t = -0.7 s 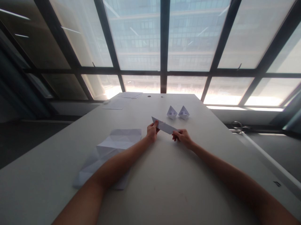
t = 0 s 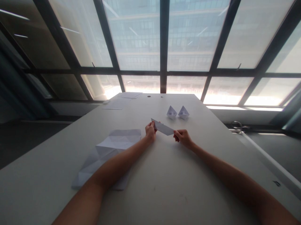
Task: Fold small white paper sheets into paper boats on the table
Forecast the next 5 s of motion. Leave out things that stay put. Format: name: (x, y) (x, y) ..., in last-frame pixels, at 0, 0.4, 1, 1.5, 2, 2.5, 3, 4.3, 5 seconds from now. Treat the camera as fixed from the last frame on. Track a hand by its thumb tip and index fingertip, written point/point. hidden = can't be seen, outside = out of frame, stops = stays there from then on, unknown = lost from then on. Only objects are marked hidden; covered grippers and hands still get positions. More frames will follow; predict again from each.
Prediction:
white paper boat: (163, 128) (166, 132) (167, 141) (169, 138) (167, 141) (168, 142) (168, 143) (169, 144) (172, 139)
left hand: (154, 120)/(156, 121) (160, 120)/(161, 123) (167, 125)/(167, 128) (169, 127)/(170, 130) (173, 132)/(172, 136) (174, 133)/(172, 137) (173, 132)/(171, 137) (172, 131)/(168, 137) (174, 133)/(171, 138)
right hand: (174, 130)/(175, 139) (180, 125)/(175, 135) (170, 133)/(173, 141) (170, 135)/(172, 140) (171, 132)/(175, 138) (177, 127)/(179, 134) (175, 128)/(176, 134) (177, 127)/(178, 133) (180, 125)/(182, 130)

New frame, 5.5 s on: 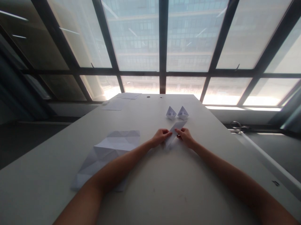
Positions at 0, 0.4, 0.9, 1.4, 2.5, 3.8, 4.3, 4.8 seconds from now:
white paper boat: (174, 133) (180, 127) (182, 127) (177, 134) (173, 131) (173, 133) stops
left hand: (173, 133)/(170, 137) (174, 135)/(174, 134) (174, 135)/(175, 133) (175, 135)/(174, 134) (170, 135)/(171, 128) (170, 134)/(171, 133) (171, 134)/(170, 136) (167, 132)/(168, 130)
right hand: (175, 128)/(177, 133) (178, 126)/(181, 132) (181, 124)/(183, 130) (176, 131)/(177, 134) (176, 132)/(176, 135) (176, 133)/(174, 129) (174, 133)/(175, 131) (176, 132)/(177, 129)

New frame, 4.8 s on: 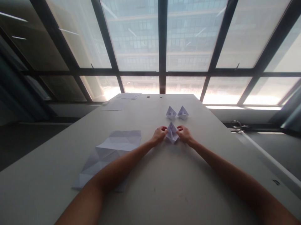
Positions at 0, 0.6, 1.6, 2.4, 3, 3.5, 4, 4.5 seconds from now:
white paper boat: (172, 133) (170, 134) (198, 113) (196, 116) stops
creased white paper sheet: (109, 157) (109, 157) (109, 157) (109, 157) (109, 157) (133, 157) (172, 149) (172, 147)
left hand: (168, 132)/(169, 130) (163, 128)/(165, 126) (162, 130)/(164, 128) (162, 131)/(163, 130) (146, 131)/(148, 129) (141, 156)/(144, 143) (177, 146)/(176, 134) (159, 135)/(158, 128)
right hand: (177, 132)/(177, 129) (171, 131)/(173, 133) (199, 111)/(200, 113) (196, 111)/(198, 111) (194, 108)/(194, 112) (154, 143)/(149, 143) (176, 141)/(175, 133) (177, 137)/(178, 130)

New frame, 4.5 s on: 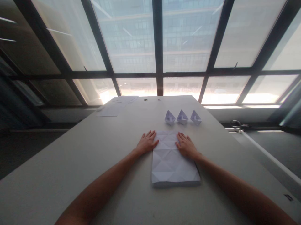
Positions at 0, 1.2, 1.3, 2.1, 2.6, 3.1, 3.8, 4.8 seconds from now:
left hand: (158, 141)/(157, 133) (164, 150)/(166, 140) (164, 150)/(166, 140) (162, 154)/(162, 144) (161, 157)/(162, 146) (162, 162)/(163, 150) (165, 162)/(161, 144) (164, 159)/(161, 142)
right hand: (177, 142)/(177, 135) (177, 144)/(177, 137) (177, 144)/(177, 137) (180, 147)/(177, 140) (180, 149)/(177, 142) (181, 155)/(178, 146) (177, 150)/(177, 142) (179, 146)/(178, 139)

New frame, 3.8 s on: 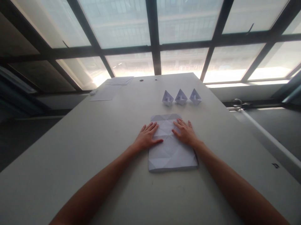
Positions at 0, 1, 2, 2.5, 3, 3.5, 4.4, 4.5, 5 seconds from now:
creased white paper sheet: (170, 140) (169, 138) (170, 138) (170, 136) (169, 138) (169, 137) (169, 135) (169, 135) (167, 132)
right hand: (174, 130)/(174, 122) (176, 126)/(176, 119) (177, 126)/(176, 120) (169, 134)/(165, 125) (171, 130)/(170, 122) (174, 128)/(172, 121) (167, 136)/(167, 124) (166, 138)/(167, 124) (174, 129)/(170, 128)

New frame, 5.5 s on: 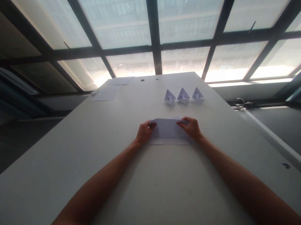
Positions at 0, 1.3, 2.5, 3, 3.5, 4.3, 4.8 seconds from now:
left hand: (156, 124)/(156, 127) (163, 133)/(162, 123) (158, 129)/(155, 120) (169, 137)/(169, 126) (164, 133)/(168, 131) (171, 145)/(172, 130) (165, 142)/(172, 133)
right hand: (177, 122)/(180, 124) (177, 129)/(174, 123) (179, 126)/(179, 119) (183, 128)/(177, 119) (178, 126)/(175, 127) (172, 130)/(166, 127) (175, 130)/(170, 125)

